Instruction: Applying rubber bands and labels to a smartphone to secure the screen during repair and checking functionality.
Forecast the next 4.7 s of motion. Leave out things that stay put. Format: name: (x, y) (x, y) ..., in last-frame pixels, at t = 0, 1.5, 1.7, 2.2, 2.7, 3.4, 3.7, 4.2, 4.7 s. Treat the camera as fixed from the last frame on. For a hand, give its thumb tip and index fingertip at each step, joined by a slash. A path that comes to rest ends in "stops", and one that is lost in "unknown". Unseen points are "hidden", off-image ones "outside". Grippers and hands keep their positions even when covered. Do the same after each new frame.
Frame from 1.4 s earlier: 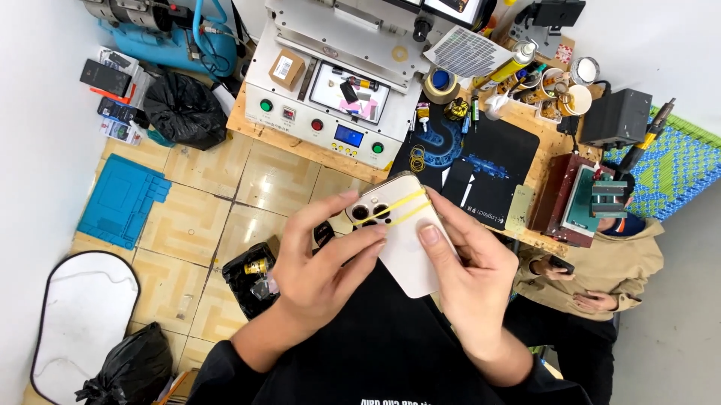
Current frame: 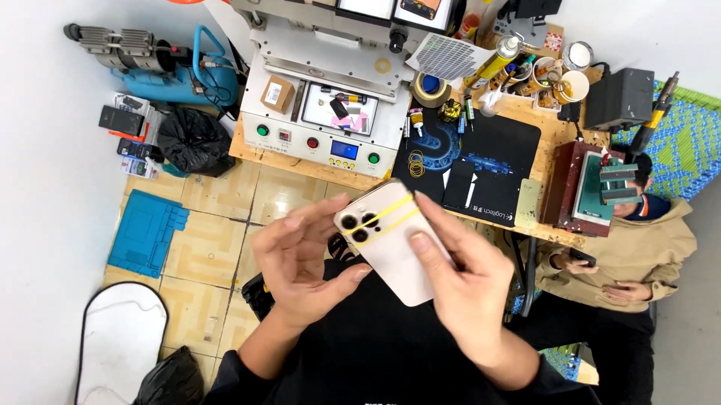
gold smartphone: (397, 242) (521, 248) (511, 234) (485, 213) (478, 215) (478, 209) (476, 210) (479, 193) (509, 185)
yellow rubber band: (381, 217) (503, 267) (501, 256) (492, 231) (486, 233) (489, 227) (488, 228) (501, 211) (542, 201)
yellow rubber band: hidden hidden hidden hidden hidden (430, 164) (427, 165) (458, 158) (444, 187)
left hand: (365, 271)/(301, 226) (423, 168)/(410, 166) (416, 169)/(409, 169) (424, 161)/(418, 162) (418, 177)/(407, 176) (428, 155)/(423, 163) (431, 159)/(425, 159) (451, 159)/(451, 153) (395, 144)/(389, 187)
right hand: (413, 239)/(427, 201) (534, 235)/(529, 234) (526, 223)/(512, 219) (492, 197)/(481, 189) (482, 197)/(473, 191) (478, 190)/(469, 183) (477, 190)/(466, 185) (475, 171)/(457, 161) (488, 157)/(473, 159)

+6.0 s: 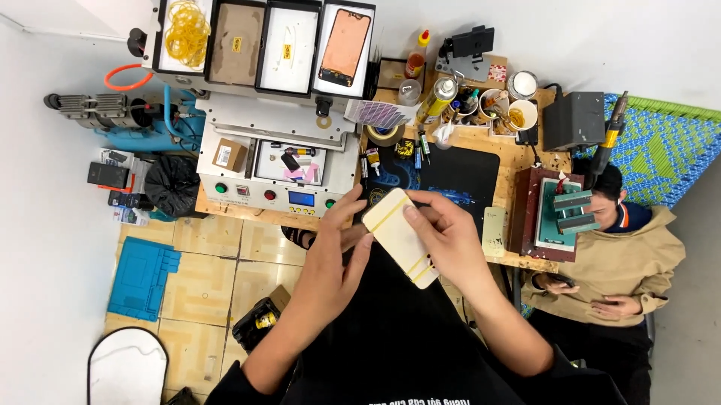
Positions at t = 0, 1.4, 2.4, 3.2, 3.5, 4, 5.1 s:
gold smartphone: (402, 239) (463, 273) (372, 279) (391, 305) (410, 224) (400, 245) (476, 228)
yellow rubber band: (419, 268) (467, 298) (401, 292) (425, 312) (434, 250) (429, 270) (479, 254)
yellow rubber band: (389, 215) (459, 246) (344, 276) (357, 308) (389, 202) (373, 227) (470, 202)
yellow rubber band: hidden (378, 214) (356, 245) (369, 261) (382, 253) (391, 241) (474, 215)
left hand: (369, 236)/(365, 199) (378, 214)/(370, 213) (337, 227)/(342, 234) (351, 231)/(380, 261) (380, 287)/(378, 285) (359, 211)/(384, 219) (394, 208)/(385, 211)
right hand: (409, 215)/(403, 196) (474, 265)/(464, 257) (374, 264)/(365, 255) (380, 287)/(366, 279) (420, 208)/(409, 198) (403, 228)/(391, 217) (478, 231)/(484, 217)

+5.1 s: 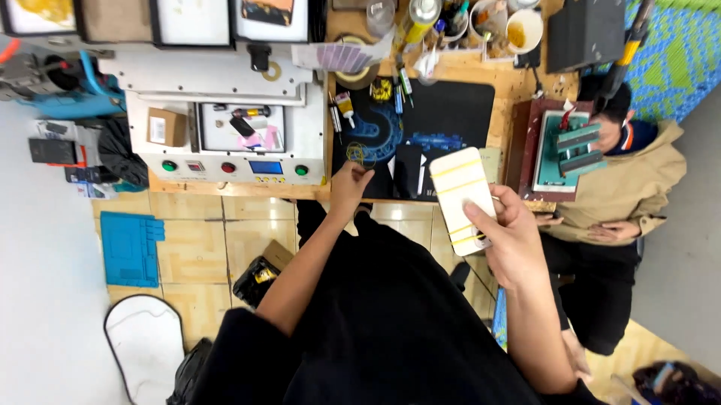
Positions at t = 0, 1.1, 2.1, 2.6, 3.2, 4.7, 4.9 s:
gold smartphone: (464, 201) (373, 283) (377, 236) (371, 329) (348, 235) (314, 291) (327, 265)
yellow rubber band: (467, 233) (410, 297) (420, 260) (407, 322) (387, 257) (356, 329) (360, 290)
yellow rubber band: (456, 169) (335, 280) (346, 224) (333, 344) (312, 210) (274, 283) (295, 253)
yellow rubber band: (461, 186) (358, 281) (368, 234) (354, 336) (335, 222) (305, 293) (318, 262)
yellow rubber band: (363, 168) (375, 240) (353, 289) (341, 288) (354, 242) (332, 293) (336, 274)
left hand: (372, 167)/(362, 171) (371, 238)/(365, 230) (337, 314)/(342, 303) (298, 267)/(361, 279) (343, 272)/(346, 267) (311, 305)/(301, 301) (290, 319)/(215, 258)
right hand: (466, 207)/(474, 185) (382, 275)/(367, 225) (389, 220)/(379, 211) (353, 313)/(351, 300) (364, 212)/(356, 202) (361, 275)/(348, 269) (341, 254)/(338, 223)

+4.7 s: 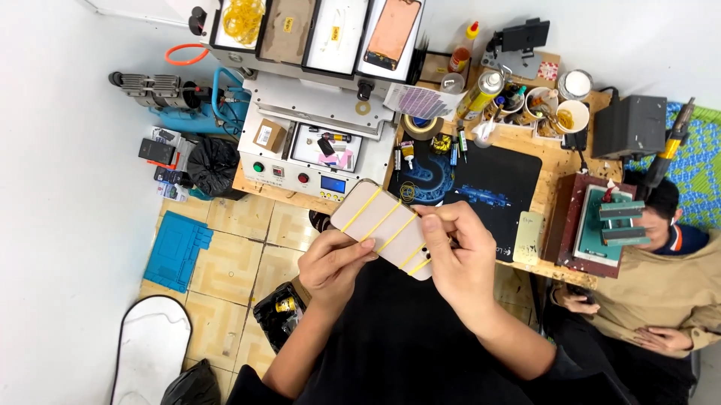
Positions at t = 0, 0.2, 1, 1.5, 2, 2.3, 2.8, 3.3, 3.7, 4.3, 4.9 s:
gold smartphone: (385, 228) (392, 224) (442, 194) (461, 185) (458, 185) (456, 188) (454, 189) (453, 188) (449, 193) (446, 197) (455, 210)
yellow rubber band: (415, 262) (415, 251) (446, 162) (466, 163) (463, 160) (460, 165) (459, 165) (458, 161) (454, 168) (454, 171) (456, 181)
yellow rubber band: (360, 209) (370, 209) (440, 231) (451, 222) (447, 222) (445, 226) (445, 227) (444, 225) (441, 232) (444, 234) (453, 251)
yellow rubber band: (381, 223) (386, 220) (439, 212) (454, 207) (447, 207) (446, 211) (447, 211) (445, 209) (445, 216) (447, 219) (454, 232)
yellow rubber band: (399, 233) (398, 233) (437, 193) (458, 192) (447, 190) (446, 194) (446, 196) (445, 192) (447, 200) (449, 203) (455, 215)
left hand: (376, 247)/(370, 239) (361, 247)/(314, 193) (431, 245)/(421, 181) (448, 235)/(425, 161) (442, 240)/(423, 177) (444, 242)/(424, 177) (441, 243)/(421, 178) (441, 243)/(419, 176) (435, 250)/(413, 183) (432, 255)/(408, 186) (390, 223)/(370, 175)
right hand: (430, 213)/(417, 213) (407, 216)/(409, 192) (454, 191)/(450, 154) (505, 174)/(485, 135) (464, 184)/(477, 146) (473, 186)/(479, 153) (477, 185)/(479, 153) (465, 186)/(464, 155) (482, 188)/(464, 164) (484, 191)/(451, 176) (482, 192)/(439, 193)

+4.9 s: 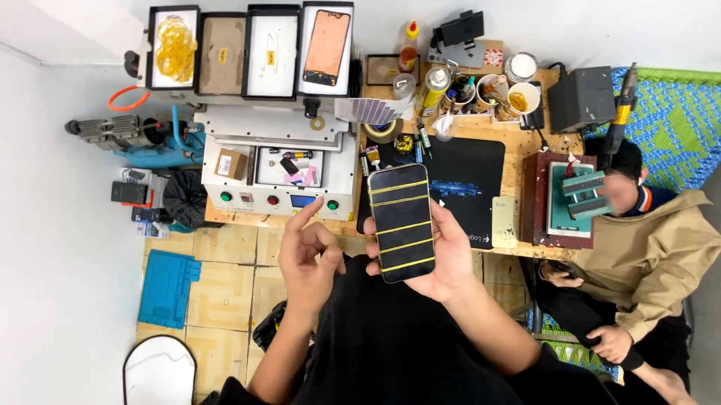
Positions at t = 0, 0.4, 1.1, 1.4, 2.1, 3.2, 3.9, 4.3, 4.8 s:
gold smartphone: (402, 223) (393, 242) (391, 241) (401, 238) (459, 256) (414, 243) (418, 213) (417, 210) (430, 207)
yellow rubber band: (399, 194) (387, 210) (385, 217) (395, 215) (468, 242) (414, 226) (429, 182) (426, 177) (453, 197)
yellow rubber band: (407, 264) (408, 285) (406, 281) (415, 278) (445, 277) (411, 272) (403, 255) (400, 253) (431, 252)
yellow rubber band: (404, 245) (403, 265) (402, 265) (411, 261) (451, 266) (411, 259) (412, 238) (408, 235) (437, 238)
yellow rubber band: (403, 227) (398, 245) (398, 248) (408, 245) (455, 258) (411, 249) (418, 220) (414, 216) (442, 224)
yellow rubber band: hidden hidden hidden hidden (383, 194) (398, 192) (399, 211) (409, 214) (426, 208)
left hand: (340, 247)/(316, 200) (353, 229)/(361, 185) (355, 215)/(348, 192) (359, 216)/(357, 194) (384, 193)/(374, 189) (387, 196)/(389, 185) (376, 275)/(352, 291) (384, 266)/(359, 282) (416, 246)/(406, 222)
right hand: (427, 200)/(382, 209) (415, 217)/(365, 227) (427, 224)/(365, 221) (435, 220)/(372, 219) (463, 248)/(463, 233) (412, 215)/(414, 187) (438, 162)/(432, 154) (446, 156)/(438, 147) (451, 177)/(458, 149)

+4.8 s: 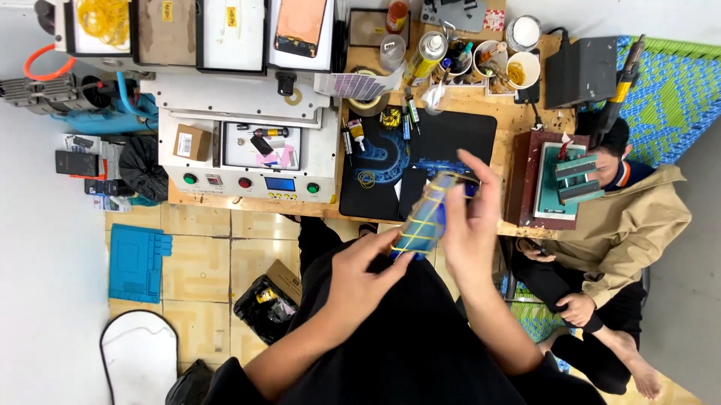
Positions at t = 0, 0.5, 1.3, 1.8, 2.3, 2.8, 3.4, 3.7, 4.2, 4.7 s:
gold smartphone: (430, 216) (458, 224) (438, 233) (430, 243) (421, 250) (414, 255) (456, 223) (444, 232) stops
yellow rubber band: (453, 201) (464, 204) (442, 214) (432, 223) (419, 230) (413, 234) (461, 194) (452, 201) (456, 217) (463, 211)
yellow rubber band: (429, 262) (445, 250) (429, 261) (424, 271) (418, 280) (409, 289) (440, 265) (427, 273) (433, 288) (440, 283)
yellow rubber band: (435, 246) (449, 237) (431, 247) (425, 257) (419, 265) (411, 273) (446, 246) (433, 254) (439, 269) (447, 264)
yellow rubber band: (441, 230) (454, 224) (433, 235) (427, 245) (419, 253) (412, 258) (452, 227) (440, 235) (446, 252) (452, 247)
yellow rubber band: (426, 219) (463, 236) (445, 244) (439, 252) (433, 259) (426, 269) (466, 247) (452, 254) (462, 268) (468, 264)
yellow rubber band: hidden (367, 176) (362, 181) (363, 174) (389, 185) (401, 220) (414, 237) (431, 231) (430, 231) (436, 227)
left hand: (412, 258)/(401, 230) (370, 181)/(361, 178) (359, 177)/(355, 179) (360, 171)/(357, 172) (388, 186)/(385, 181) (396, 230)/(395, 223) (392, 280)/(387, 279) (405, 279)/(400, 276) (408, 274)/(388, 268) (411, 272)/(392, 267)
right hand: (456, 185)/(466, 151) (478, 201)/(474, 182) (440, 209)/(448, 192) (427, 216)/(436, 205) (411, 223)/(410, 208) (420, 216)/(410, 207) (472, 166)/(465, 160) (471, 175)/(461, 167) (474, 198)/(455, 171) (473, 196)/(449, 176)

